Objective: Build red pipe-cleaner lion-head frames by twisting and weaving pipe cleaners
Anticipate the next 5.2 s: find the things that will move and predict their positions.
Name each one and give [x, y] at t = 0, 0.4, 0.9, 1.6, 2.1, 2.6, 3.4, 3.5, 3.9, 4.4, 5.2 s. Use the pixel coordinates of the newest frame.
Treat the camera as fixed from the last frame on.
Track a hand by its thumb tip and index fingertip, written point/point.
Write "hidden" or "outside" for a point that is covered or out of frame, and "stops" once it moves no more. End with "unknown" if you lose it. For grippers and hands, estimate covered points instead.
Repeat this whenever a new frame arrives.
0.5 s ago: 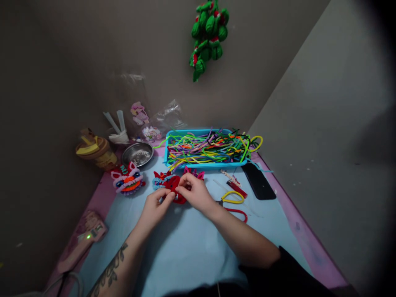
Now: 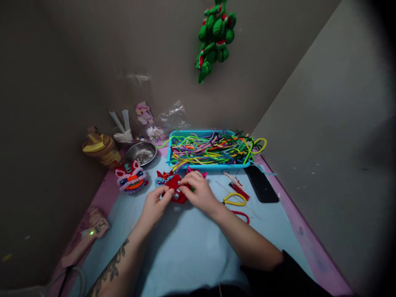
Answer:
red pipe-cleaner lion-head frame: [176, 189] [176, 189] [177, 189] [178, 188] [183, 185] [182, 189] [180, 191] [180, 191] [180, 192] [178, 189] [174, 183]
left hand: [173, 190]/[170, 200] [176, 192]/[172, 201] [177, 192]/[173, 201] [176, 191]/[173, 200] [170, 188]/[175, 184] [162, 185]/[168, 181] [169, 193]/[170, 185] [169, 192]/[171, 186] [169, 192]/[172, 188] [176, 195]/[176, 197] [174, 194]/[176, 191]
right hand: [181, 186]/[180, 187] [182, 187]/[178, 188] [182, 186]/[180, 191] [183, 184]/[182, 189] [188, 180]/[190, 185] [189, 178]/[188, 179] [187, 181]/[188, 182] [187, 181]/[187, 182] [186, 181]/[186, 183] [182, 183]/[184, 189] [179, 189]/[179, 191]

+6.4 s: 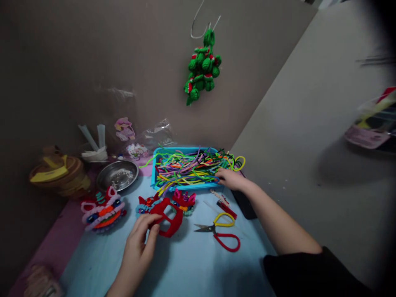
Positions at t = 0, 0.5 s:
right hand: [219, 182]/[219, 183] [239, 158]/[239, 162]

